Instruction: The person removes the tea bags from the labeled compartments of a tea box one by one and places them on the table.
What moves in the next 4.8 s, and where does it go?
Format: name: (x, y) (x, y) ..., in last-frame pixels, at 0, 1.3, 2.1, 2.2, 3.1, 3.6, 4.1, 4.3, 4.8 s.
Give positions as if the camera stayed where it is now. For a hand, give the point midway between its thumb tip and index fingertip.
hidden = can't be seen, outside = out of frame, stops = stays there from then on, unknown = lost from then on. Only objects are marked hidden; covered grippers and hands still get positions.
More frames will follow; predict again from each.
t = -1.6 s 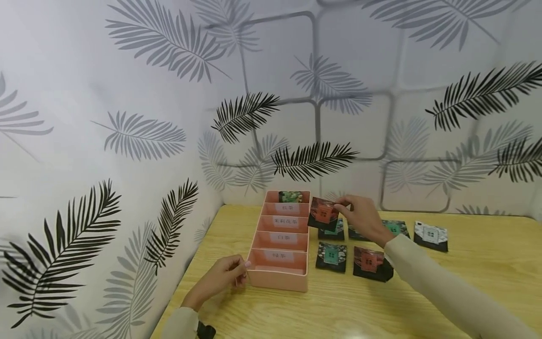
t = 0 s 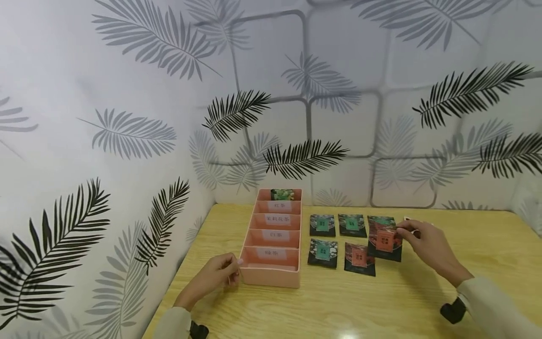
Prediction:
red and black tea bag: (385, 242) (399, 258) (395, 260) (395, 260) (389, 256) stops
right hand: (387, 223) (396, 241) (395, 239) (394, 238) (380, 222) (362, 214) (340, 207) (330, 205) (311, 201)

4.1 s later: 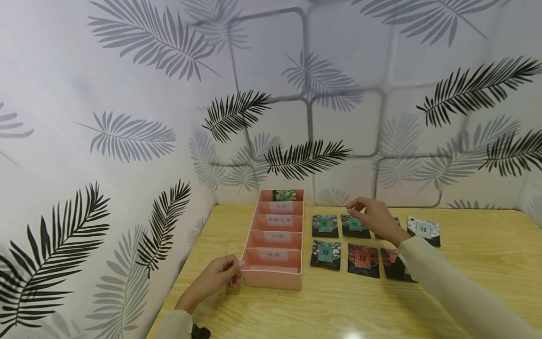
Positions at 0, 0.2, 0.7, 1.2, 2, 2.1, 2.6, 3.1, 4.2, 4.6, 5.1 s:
green and black tea bag: (285, 196) (285, 196) (285, 196) (285, 196) (285, 196) (285, 196) (284, 195) (283, 195) (299, 187) (310, 193) (332, 205)
right hand: (343, 207) (333, 206) (313, 201) (299, 196) (293, 191) (292, 191) (291, 191) (289, 193) (309, 179) (320, 184) (342, 194)

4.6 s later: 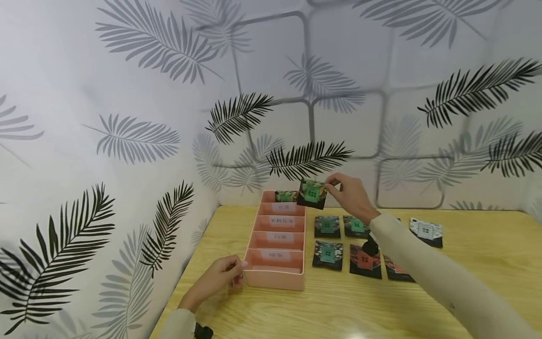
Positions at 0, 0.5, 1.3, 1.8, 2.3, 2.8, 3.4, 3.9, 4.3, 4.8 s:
green and black tea bag: (312, 193) (334, 204) (367, 220) (391, 231) (420, 242) (442, 259) (446, 267) stops
right hand: (321, 184) (343, 193) (376, 208) (398, 218) (426, 228) (443, 239) (445, 246) (445, 247) (440, 241) (420, 227)

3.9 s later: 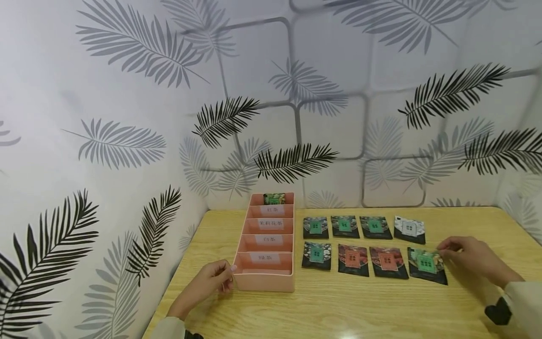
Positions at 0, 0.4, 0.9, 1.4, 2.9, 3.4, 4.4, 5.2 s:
right hand: (427, 243) (422, 238) (404, 225) (379, 214) (304, 196) (288, 192) (280, 190) (277, 193)

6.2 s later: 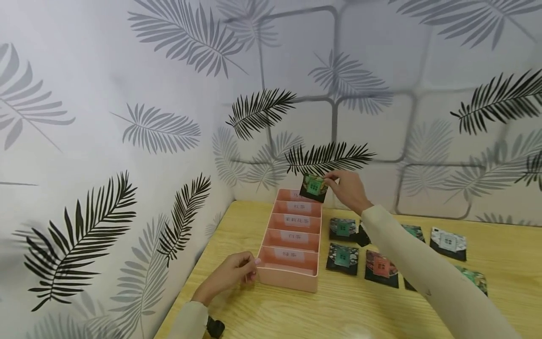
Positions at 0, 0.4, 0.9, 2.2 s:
green and black tea bag: (314, 188) (322, 191) (335, 199) (355, 252)
right hand: (321, 179) (329, 183) (342, 190) (363, 236)

